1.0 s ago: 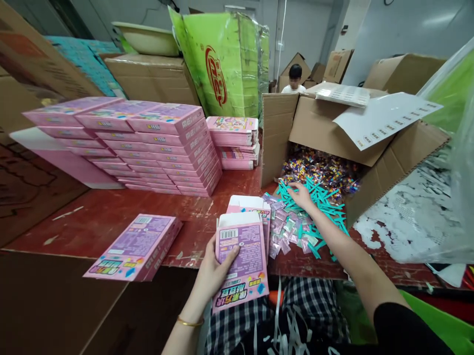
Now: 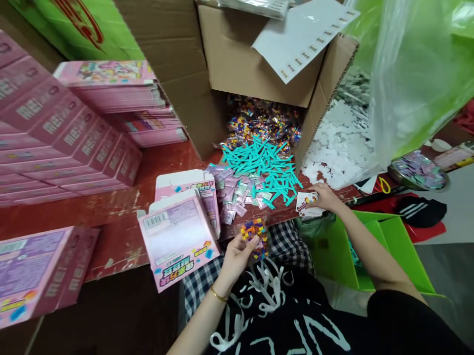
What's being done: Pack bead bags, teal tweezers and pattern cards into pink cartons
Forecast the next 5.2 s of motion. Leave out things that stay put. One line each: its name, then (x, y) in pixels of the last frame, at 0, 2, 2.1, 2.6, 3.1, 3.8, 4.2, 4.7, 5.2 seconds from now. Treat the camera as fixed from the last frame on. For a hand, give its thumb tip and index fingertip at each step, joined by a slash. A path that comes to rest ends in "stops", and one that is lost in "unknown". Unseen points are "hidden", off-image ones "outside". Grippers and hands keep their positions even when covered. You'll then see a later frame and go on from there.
pink carton: (179, 240) (179, 240) (179, 240) (179, 240) (179, 240) (183, 239) (196, 245) (226, 273) (235, 295)
bag of colorful beads: (255, 238) (267, 240) (266, 235) (262, 248) (253, 253) (190, 201) hidden hidden hidden
white pattern card: (307, 201) (346, 173) (350, 154) (255, 229) (249, 229) (183, 175) (157, 215) hidden hidden
teal tweezers: hidden hidden hidden hidden (267, 188) (192, 177) (159, 208) hidden hidden
left hand: (259, 238)/(258, 232) (267, 232)/(265, 225) (264, 230)/(264, 223) (258, 233)/(253, 225) (249, 233)/(246, 226) (193, 247)/(134, 241) (191, 251)/(137, 243) (196, 272)/(178, 260) (207, 275)/(183, 272)
right hand: (305, 206)/(306, 193) (347, 163)/(354, 162) (354, 150)/(354, 152) (268, 199)/(264, 193) (263, 176)/(259, 169) (185, 178)/(194, 153) (159, 220)/(160, 214) (205, 243)/(197, 244) (231, 257)/(238, 234)

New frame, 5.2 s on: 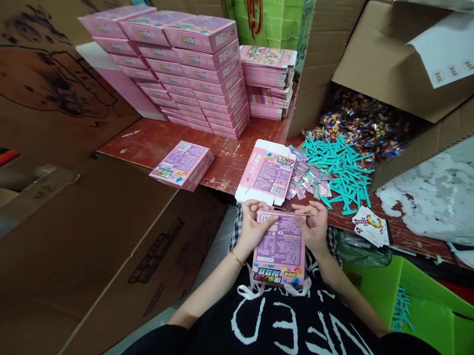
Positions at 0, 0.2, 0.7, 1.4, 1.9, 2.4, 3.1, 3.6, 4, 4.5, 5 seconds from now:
pink carton: (279, 247) (280, 249) (283, 250) (178, 160) (170, 156) stops
pink carton: (267, 174) (267, 174) (267, 174) (267, 174) (266, 173) (288, 214) (294, 237) (291, 232) (302, 208) (291, 222) (283, 202)
left hand: (276, 216)/(261, 204) (272, 207)/(270, 200) (281, 223)/(267, 203) (144, 139)/(143, 136) (265, 189)/(244, 167) (273, 203)/(276, 201) (289, 197)/(285, 195) (281, 197)/(274, 196) (282, 204)/(267, 175) (290, 225)/(282, 201) (287, 195)/(275, 179)
right hand: (298, 215)/(307, 203) (289, 213)/(287, 209) (291, 233)/(284, 217) (290, 210)/(288, 210) (262, 153)/(268, 152) (305, 190)/(318, 175) (307, 200)/(304, 201) (310, 239)/(309, 202) (351, 213)/(345, 211) (309, 172)/(314, 172) (303, 169)/(303, 168)

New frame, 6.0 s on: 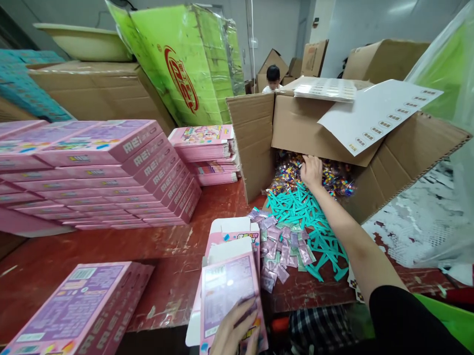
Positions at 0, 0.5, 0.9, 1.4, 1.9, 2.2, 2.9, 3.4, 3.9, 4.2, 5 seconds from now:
bag of colorful beads: hidden hidden hidden hidden hidden (318, 210) (326, 349) (321, 333) (339, 344) outside (320, 344)
right hand: (300, 165)/(300, 160) (300, 139)/(301, 136) unknown

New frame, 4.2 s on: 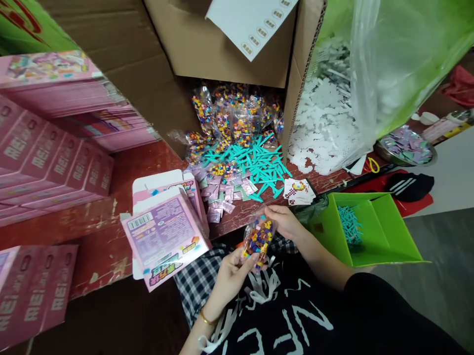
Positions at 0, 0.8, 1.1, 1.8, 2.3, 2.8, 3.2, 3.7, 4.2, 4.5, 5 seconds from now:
bag of colorful beads: (258, 240) (248, 241) (248, 239) (252, 240) (253, 237) (246, 235) (248, 234) (245, 230) (245, 216) (245, 219) (245, 224)
white pattern card: (298, 189) (298, 189) (298, 189) (298, 189) (297, 189) (295, 184) (299, 175) (307, 144) (320, 148) (245, 210) (232, 212)
left hand: (260, 257)/(261, 254) (252, 242)/(254, 243) (256, 243)/(261, 241) (260, 244)/(262, 241) (257, 241)/(257, 235) (247, 233)/(248, 229) (248, 233)/(250, 230) (248, 229)/(248, 226) (245, 215)/(247, 209) (249, 213)/(245, 205) (240, 212)/(241, 208)
right hand: (265, 209)/(259, 214) (333, 199)/(335, 187) (328, 202)/(331, 186) (331, 187)/(332, 190) (299, 178)/(302, 176) (296, 188)/(299, 178) (299, 173)/(303, 175) (302, 137)/(308, 135) (313, 152)/(320, 144) (248, 203)/(252, 192) (266, 163)/(262, 161)

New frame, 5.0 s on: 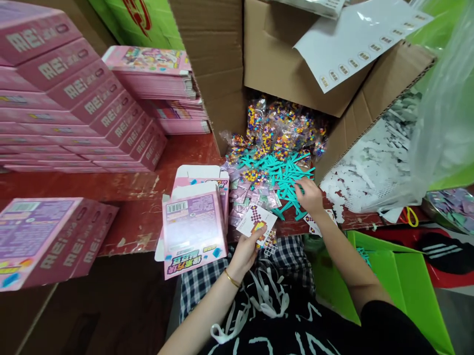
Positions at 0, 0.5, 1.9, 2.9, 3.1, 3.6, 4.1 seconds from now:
pink carton: (194, 230) (194, 230) (190, 235) (188, 245) (183, 268) (224, 300) (225, 312)
bag of colorful beads: (268, 240) hidden (206, 186) hidden hidden hidden hidden
white pattern card: (257, 222) (254, 222) (199, 167) (182, 197) (182, 212) hidden hidden
teal tweezers: hidden (299, 165) (204, 168) (182, 200) (187, 212) (242, 242) hidden
left hand: (268, 227)/(266, 221) (264, 229)/(262, 221) (202, 234)/(161, 219) (192, 240)/(167, 222) (183, 261)/(169, 247) (221, 290)/(208, 282) (218, 287)/(200, 264)
right hand: (301, 183)/(297, 179) (296, 167)/(294, 161) (195, 166)/(208, 156) (173, 197)/(181, 190) (174, 210)/(173, 192) (237, 240)/(228, 229) (248, 268)/(248, 258)

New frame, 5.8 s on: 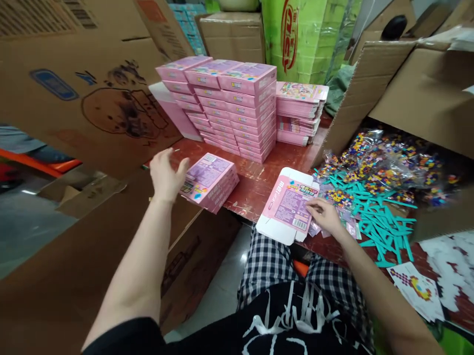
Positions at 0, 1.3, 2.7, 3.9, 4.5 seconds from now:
pink carton: (289, 206) (333, 305) (347, 291) (297, 211) (297, 215)
bag of colorful beads: hidden hidden hidden (419, 182) (351, 279)
white pattern card: (416, 287) (416, 287) (416, 287) hidden (415, 270)
left hand: (203, 169)/(189, 156) (325, 252)/(313, 242) (338, 306)/(331, 261) (312, 224)/(296, 191) (362, 286)/(354, 276)
right hand: (306, 207)/(306, 205) (348, 265)/(351, 251) (360, 233)/(359, 237) (414, 191)/(435, 181) (409, 274)/(425, 271)

